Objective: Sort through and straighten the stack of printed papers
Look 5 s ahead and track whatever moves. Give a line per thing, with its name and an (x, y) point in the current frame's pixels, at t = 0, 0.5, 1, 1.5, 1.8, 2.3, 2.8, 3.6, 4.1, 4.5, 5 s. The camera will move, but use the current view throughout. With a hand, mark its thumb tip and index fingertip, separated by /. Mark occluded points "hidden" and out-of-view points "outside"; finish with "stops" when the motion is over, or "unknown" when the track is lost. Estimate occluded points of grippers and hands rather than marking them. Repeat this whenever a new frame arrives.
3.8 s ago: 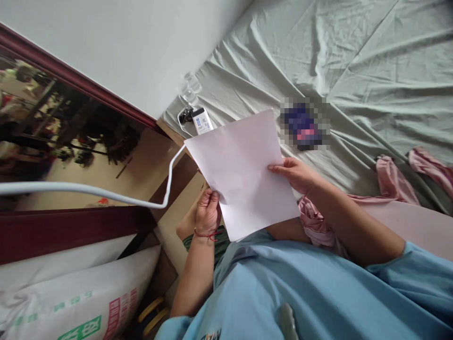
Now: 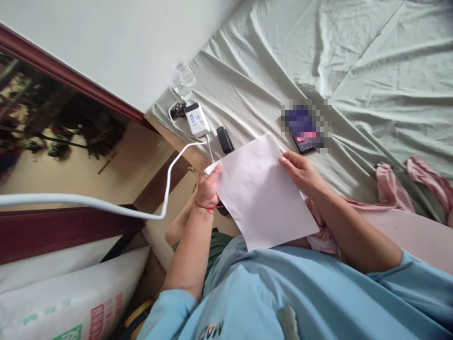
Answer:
stack of white printed papers: (263, 192) (257, 177) (252, 183) (260, 191) (268, 197) (271, 192) (271, 186) (275, 184) (274, 185) (262, 183) (260, 176)
left hand: (221, 165)/(221, 164) (216, 167)/(225, 164) (222, 174)/(226, 173) (222, 174)/(221, 181) (223, 174)/(218, 181) (224, 169)/(222, 173) (224, 161)/(222, 164) (220, 160)/(232, 147) (221, 162)/(231, 147) (210, 179)/(214, 180) (224, 182)/(226, 186)
right hand: (279, 158)/(280, 166) (276, 160)/(281, 169) (272, 165)/(281, 173) (273, 169)/(281, 178) (277, 175)/(290, 181) (283, 170)/(289, 178) (287, 165)/(294, 173) (290, 161)/(298, 170) (288, 162)/(296, 171) (282, 164)/(286, 173) (278, 163)/(281, 169)

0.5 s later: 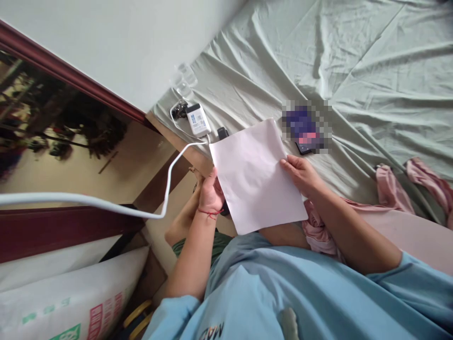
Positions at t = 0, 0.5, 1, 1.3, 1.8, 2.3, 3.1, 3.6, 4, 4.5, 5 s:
stack of white printed papers: (257, 177) (253, 183) (260, 191) (268, 197) (271, 193) (271, 186) (276, 184) (275, 185) (262, 183) (260, 176) (262, 179)
left hand: (216, 166)/(226, 164) (223, 173)/(227, 173) (222, 174)/(222, 181) (223, 173)/(218, 181) (225, 169)/(222, 173) (225, 161)/(223, 164) (221, 160)/(233, 147) (222, 162)/(232, 147) (211, 179)/(214, 180) (225, 182)/(226, 186) (228, 182)/(233, 184)
right hand: (276, 161)/(281, 170) (272, 165)/(281, 173) (273, 169)/(281, 179) (278, 175)/(290, 182) (284, 170)/(289, 178) (287, 165)/(295, 174) (290, 161)/(298, 170) (289, 163)/(297, 172) (282, 164)/(286, 173) (278, 163)/(282, 169) (281, 159)/(288, 167)

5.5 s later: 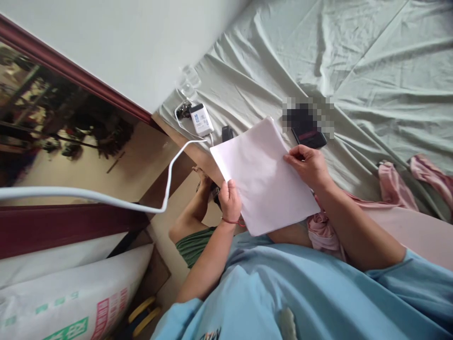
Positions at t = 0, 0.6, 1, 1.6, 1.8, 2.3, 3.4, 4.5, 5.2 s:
stack of white printed papers: (264, 178) (262, 179) (266, 179) (264, 188) (264, 193) stops
left hand: (231, 180)/(235, 190) (229, 179)/(234, 185) (236, 183)/(234, 191) (234, 191)/(234, 201) (233, 194)/(235, 202) (237, 195)/(237, 206) stops
right hand: (283, 156)/(289, 160) (287, 167)/(293, 170) (291, 167)/(296, 169) (294, 182)/(299, 183) (295, 194)/(303, 193) (302, 190)/(303, 194) (307, 191)/(307, 192) (305, 193)/(310, 198) (310, 192)/(312, 197)

